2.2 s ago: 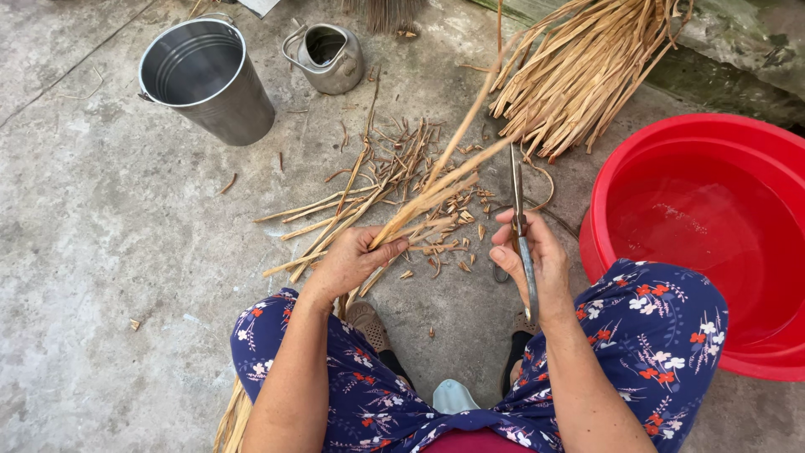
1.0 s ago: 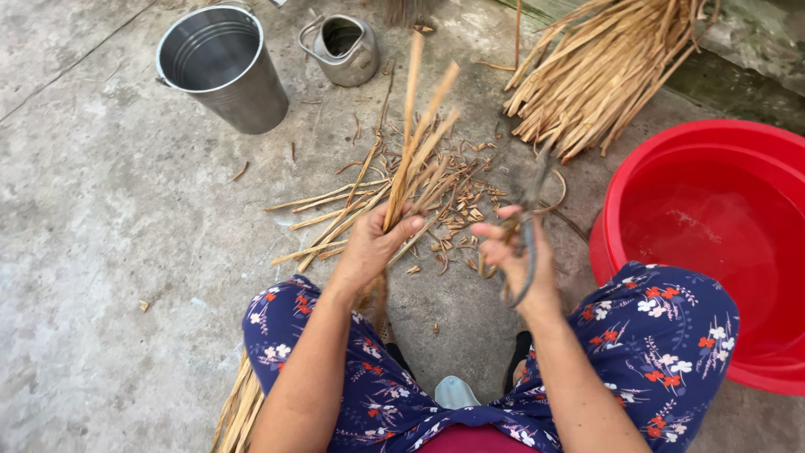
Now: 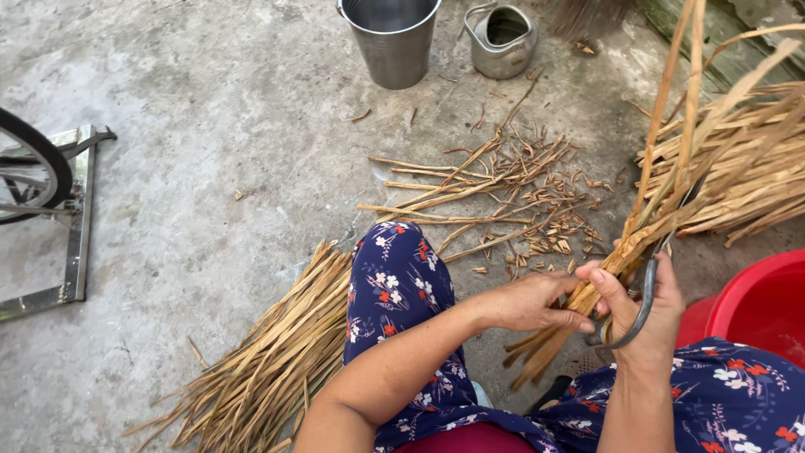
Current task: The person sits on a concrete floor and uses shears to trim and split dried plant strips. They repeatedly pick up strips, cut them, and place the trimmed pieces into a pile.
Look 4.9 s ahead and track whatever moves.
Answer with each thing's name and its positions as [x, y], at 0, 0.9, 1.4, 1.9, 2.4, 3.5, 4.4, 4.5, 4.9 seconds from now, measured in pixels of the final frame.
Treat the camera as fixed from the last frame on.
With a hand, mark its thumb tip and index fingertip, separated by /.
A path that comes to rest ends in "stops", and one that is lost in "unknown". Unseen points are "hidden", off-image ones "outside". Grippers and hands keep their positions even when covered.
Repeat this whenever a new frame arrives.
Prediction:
large metal shears: [657, 249] [652, 280] [654, 261] [627, 267] [619, 275] [602, 260] [580, 271] [638, 258] [695, 270]
bunch of long dried strips: [629, 252] [265, 299] [274, 320] hidden hidden hidden hidden hidden hidden
bunch of shorter dried strips: [453, 189] [453, 189] [453, 189] [453, 189] [453, 189] [436, 189] [533, 219] [534, 211] [566, 253]
left hand: [586, 333]/[588, 303] [238, 294]/[253, 289] [264, 316]/[288, 331] [396, 242]/[391, 234] [420, 237]/[429, 187] [451, 220]/[447, 209] [561, 210]/[561, 202] [559, 220]/[554, 208] [573, 282]/[584, 245]
right hand: [595, 268]/[621, 243] [626, 261]/[645, 254] [618, 264]/[631, 257] [598, 271]/[607, 258] [592, 282]/[602, 268] [553, 272]/[592, 244] [554, 271]/[570, 255] [605, 271]/[627, 251] [660, 288]/[712, 243]

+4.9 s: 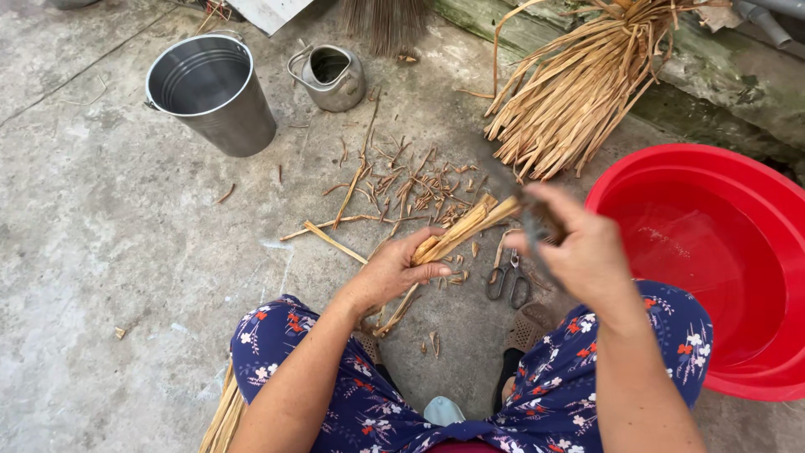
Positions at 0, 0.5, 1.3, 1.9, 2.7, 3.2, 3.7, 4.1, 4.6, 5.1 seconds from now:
large metal shears: [528, 220] [461, 235] [557, 219] [538, 214] [465, 260] [462, 257] [479, 244] [508, 234] [511, 228] [471, 249]
bunch of shorter dried strips: [434, 249] [438, 243] [447, 263] [432, 267] [423, 256] [426, 259] [429, 263] [444, 273] [446, 274] [426, 266]
left hand: [449, 272]/[447, 235] [458, 255]/[443, 220] [463, 267]/[474, 254] [456, 265]/[454, 252] [443, 251]/[437, 241] [444, 252]/[441, 244] [443, 251]/[446, 240] [464, 262]/[465, 246] [458, 261]/[464, 250] [435, 249]/[433, 241]
right hand: [511, 246]/[530, 192] [477, 265]/[473, 219] [514, 220]/[541, 195] [499, 225]/[521, 194] [435, 280]/[462, 235] [439, 276]/[456, 251] [446, 268]/[460, 239] [470, 250]/[491, 221] [479, 247]/[492, 218] [444, 274]/[472, 229]

